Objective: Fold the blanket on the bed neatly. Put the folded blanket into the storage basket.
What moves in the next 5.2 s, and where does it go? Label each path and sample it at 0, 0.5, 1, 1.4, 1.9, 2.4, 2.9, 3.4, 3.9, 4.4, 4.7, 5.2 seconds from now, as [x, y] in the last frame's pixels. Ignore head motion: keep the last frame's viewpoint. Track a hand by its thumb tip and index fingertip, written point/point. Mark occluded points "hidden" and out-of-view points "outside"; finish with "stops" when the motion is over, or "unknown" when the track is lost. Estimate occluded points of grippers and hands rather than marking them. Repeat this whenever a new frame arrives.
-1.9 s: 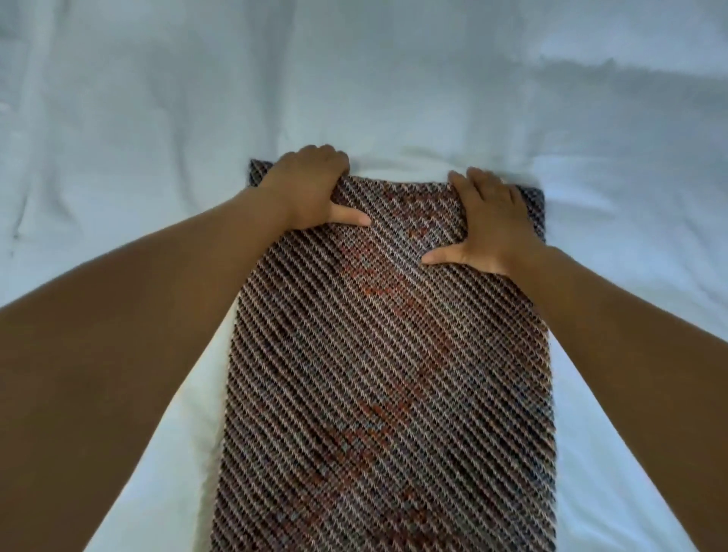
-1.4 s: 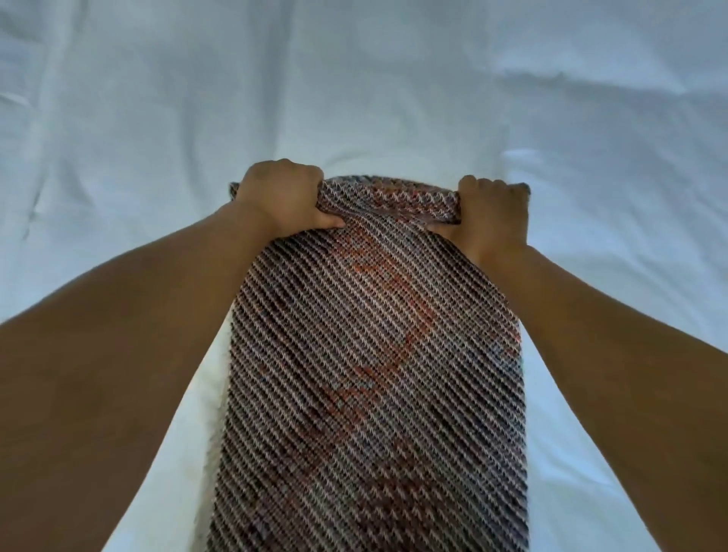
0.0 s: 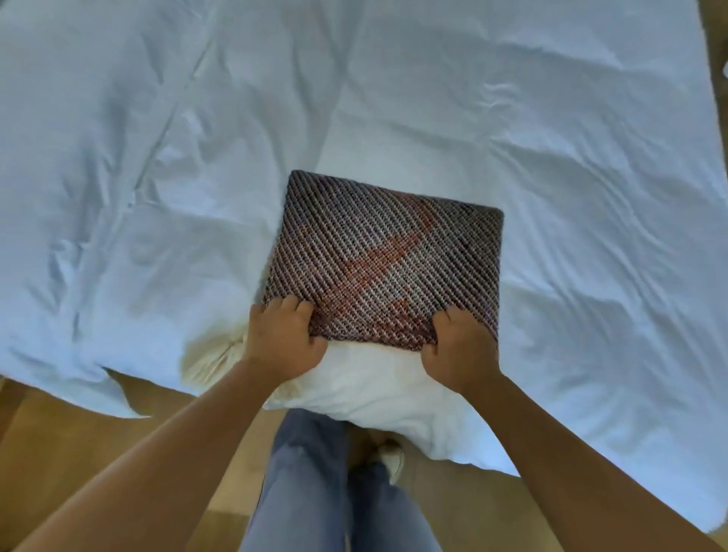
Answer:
dark multicolored knitted blanket: [387, 264] [381, 270] [387, 271] [388, 256] [387, 264] [383, 267] [564, 398] outside hidden hidden hidden hidden
left hand: [319, 333]/[306, 309] [368, 221]/[357, 186] [347, 205]/[314, 175] [347, 263]/[328, 234] [318, 279]/[273, 253] [326, 254]/[310, 247] [514, 345]/[488, 306] outside unknown
right hand: [433, 346]/[441, 338] [372, 216]/[386, 188] [454, 232]/[478, 216] [352, 253]/[372, 226] [424, 294]/[444, 271] [451, 263]/[488, 274] [670, 461]/[693, 481] outside unknown

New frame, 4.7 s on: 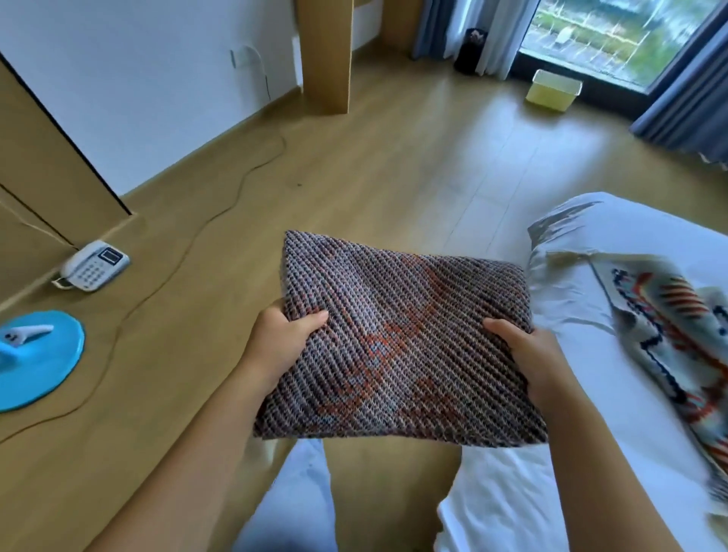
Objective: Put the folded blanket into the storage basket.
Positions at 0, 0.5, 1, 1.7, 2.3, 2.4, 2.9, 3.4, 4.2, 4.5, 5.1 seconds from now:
dark multicolored knitted blanket: [404, 344] [448, 199] [517, 117] [571, 47] [597, 12] [599, 7] outside [626, 1] [567, 73] [556, 86] [553, 87]
left hand: [326, 310]/[323, 306] [403, 156]/[400, 153] [486, 80]/[480, 81] [551, 21]/[551, 19] outside outside outside outside [548, 67]/[544, 68] [540, 79]/[537, 79] [548, 90]/[544, 82]
right hand: [483, 321]/[485, 317] [509, 191]/[512, 194] [570, 101]/[571, 109] [611, 39]/[613, 43] outside/[633, 1] outside outside outside [583, 71]/[584, 74] [569, 86]/[574, 88] [560, 93]/[565, 84]

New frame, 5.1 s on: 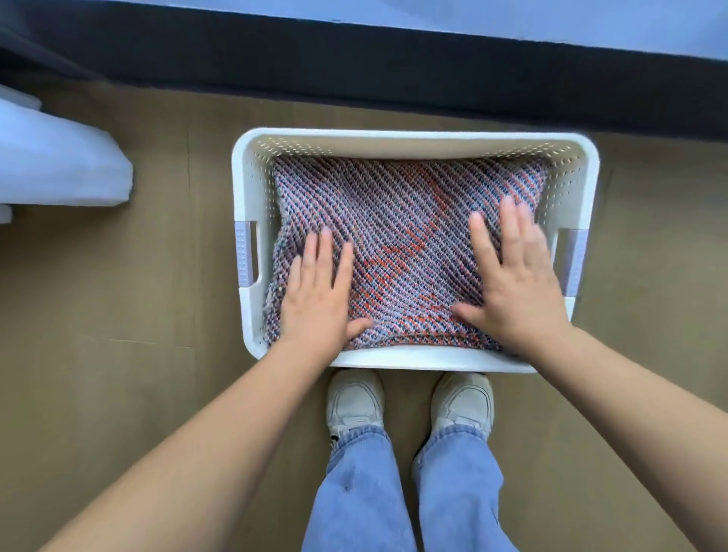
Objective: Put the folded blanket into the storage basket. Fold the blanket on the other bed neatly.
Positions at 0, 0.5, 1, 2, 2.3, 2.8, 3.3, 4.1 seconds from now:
left hand: [378, 312]/[341, 231] [376, 300]/[311, 231] [413, 321]/[363, 222] unknown
right hand: [455, 306]/[479, 208] [437, 299]/[486, 217] [477, 358]/[522, 275] unknown

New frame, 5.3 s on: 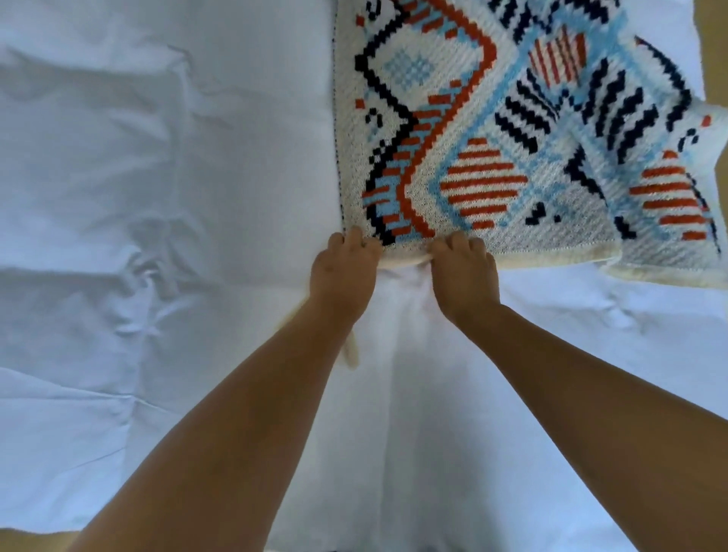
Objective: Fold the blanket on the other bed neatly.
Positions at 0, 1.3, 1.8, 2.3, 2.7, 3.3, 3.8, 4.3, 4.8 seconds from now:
cream geometric-patterned blanket with tassels: [546, 74] [410, 143] [407, 145] [395, 147] [427, 175] [412, 156] stops
left hand: [361, 258]/[366, 239] [287, 412]/[279, 364] [540, 387]/[532, 341] [575, 370]/[577, 346] [608, 483]/[603, 451] [702, 532]/[694, 471] outside outside outside
right hand: [446, 267]/[436, 242] [306, 391]/[303, 371] [628, 384]/[616, 333] [653, 365]/[632, 338] [697, 482]/[672, 446] outside outside outside outside

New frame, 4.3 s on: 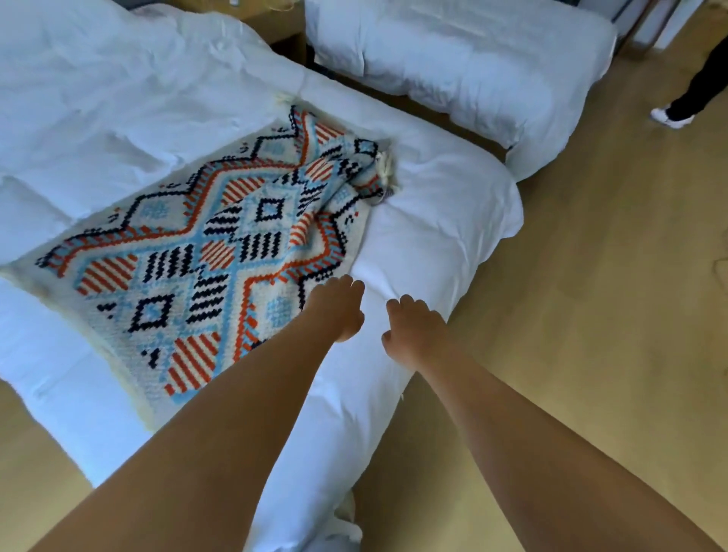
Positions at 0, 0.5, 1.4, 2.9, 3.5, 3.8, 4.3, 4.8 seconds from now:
cream geometric-patterned blanket with tassels: [239, 233] [239, 233] [263, 223] [363, 187] [333, 186] [318, 197] [322, 190] [332, 171]
left hand: [359, 305]/[356, 283] [438, 224]/[427, 218] [384, 198]/[369, 186] [486, 196]/[473, 200] [412, 150]/[407, 158] [371, 139]/[363, 142] [358, 140]/[355, 144] [371, 128]/[365, 134]
right hand: [385, 323]/[392, 307] [479, 222]/[475, 214] [395, 181]/[389, 179] [483, 196]/[476, 196] [403, 142]/[399, 145] [354, 125]/[343, 124] [326, 122]/[321, 128] [344, 112]/[334, 116]

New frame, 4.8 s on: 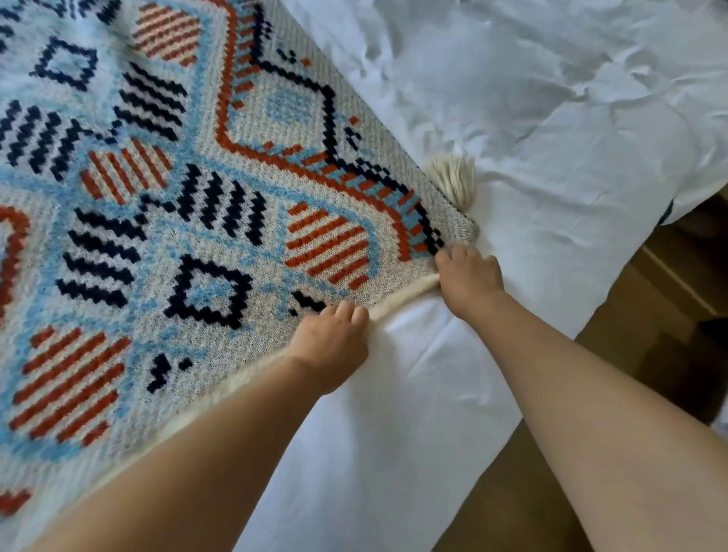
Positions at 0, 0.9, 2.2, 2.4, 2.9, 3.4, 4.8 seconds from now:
cream geometric-patterned blanket with tassels: [136, 159] outside outside outside outside outside outside
left hand: [366, 325]/[358, 310] outside outside outside outside outside outside
right hand: [451, 274]/[442, 253] outside outside outside outside outside outside

